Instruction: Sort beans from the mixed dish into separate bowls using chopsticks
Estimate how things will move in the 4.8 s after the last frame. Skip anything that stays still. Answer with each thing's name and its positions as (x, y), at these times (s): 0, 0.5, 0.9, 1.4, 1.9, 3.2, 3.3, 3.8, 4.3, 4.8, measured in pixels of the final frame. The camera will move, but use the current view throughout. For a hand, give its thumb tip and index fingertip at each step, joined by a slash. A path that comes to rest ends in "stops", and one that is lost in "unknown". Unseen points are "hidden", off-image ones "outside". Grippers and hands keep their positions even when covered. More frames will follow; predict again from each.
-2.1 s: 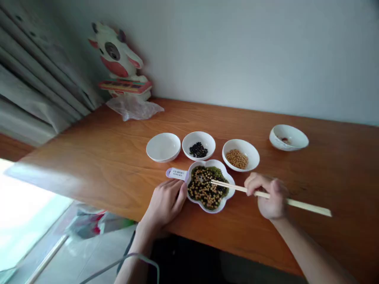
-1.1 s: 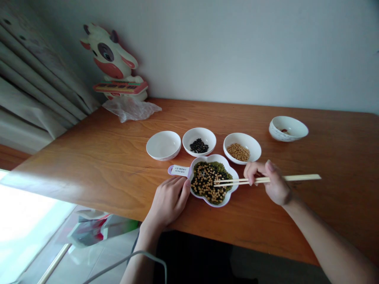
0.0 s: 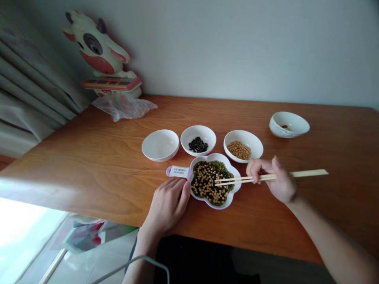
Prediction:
right hand: (277, 157)/(258, 184) (267, 165)/(258, 187) (268, 162)/(257, 186) (279, 158)/(260, 183) (271, 162)/(256, 186) (279, 157)/(261, 183) (278, 157)/(260, 184) (269, 163)/(256, 187) (270, 162)/(257, 187) (274, 160)/(257, 186)

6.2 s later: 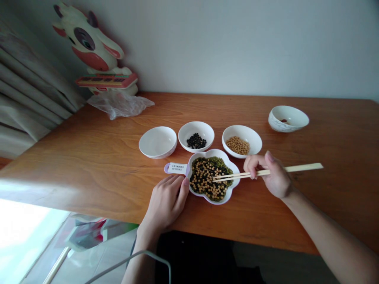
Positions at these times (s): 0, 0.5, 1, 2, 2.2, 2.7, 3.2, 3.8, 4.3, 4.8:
pair of wooden chopsticks: (265, 173) (269, 170) (268, 174) (267, 167) (263, 162) (272, 129) (248, 152) (243, 158) (240, 158) (238, 156)
right hand: (270, 153)/(255, 179) (277, 149)/(261, 177) (273, 154)/(256, 180) (265, 153)/(254, 171) (263, 150)/(253, 166) (237, 127)/(246, 149) (213, 152)/(227, 167) (212, 160)/(228, 175) (208, 159)/(224, 173) (206, 155)/(222, 175)

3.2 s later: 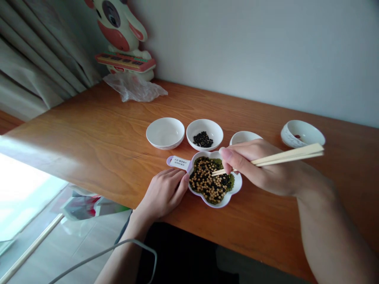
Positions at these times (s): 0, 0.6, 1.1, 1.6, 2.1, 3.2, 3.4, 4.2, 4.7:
pair of wooden chopsticks: (261, 162) (254, 167) (250, 166) stops
right hand: (224, 155)/(233, 172) (220, 163)/(233, 181) (216, 160)/(229, 178) (215, 156)/(226, 179) (213, 163)/(225, 182) (216, 158)/(228, 181) (216, 160)/(226, 181) (217, 158)/(227, 181) (217, 156)/(226, 181)

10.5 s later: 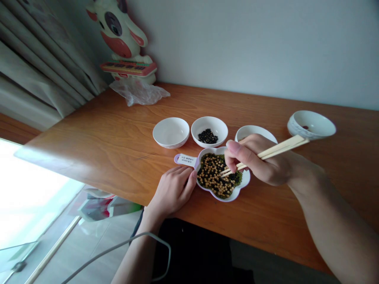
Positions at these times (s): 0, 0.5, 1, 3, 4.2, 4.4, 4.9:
pair of wooden chopsticks: (260, 156) (256, 156) (260, 155) (275, 155) (252, 151) stops
right hand: (225, 147)/(238, 174) (223, 146)/(236, 174) (227, 145)/(237, 173) (243, 151)/(252, 165) (236, 133)/(231, 164) (239, 130)/(232, 163) (239, 127)/(232, 162)

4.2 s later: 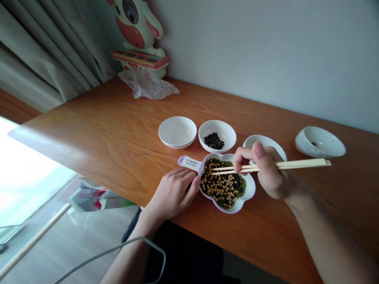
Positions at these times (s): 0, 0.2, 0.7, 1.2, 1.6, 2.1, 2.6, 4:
right hand: (253, 146)/(241, 176) (257, 142)/(242, 175) (257, 140)/(241, 173) (259, 137)/(240, 172) (258, 137)/(239, 171) (260, 138)/(241, 173) (255, 140)/(238, 174) (254, 140)/(238, 174)

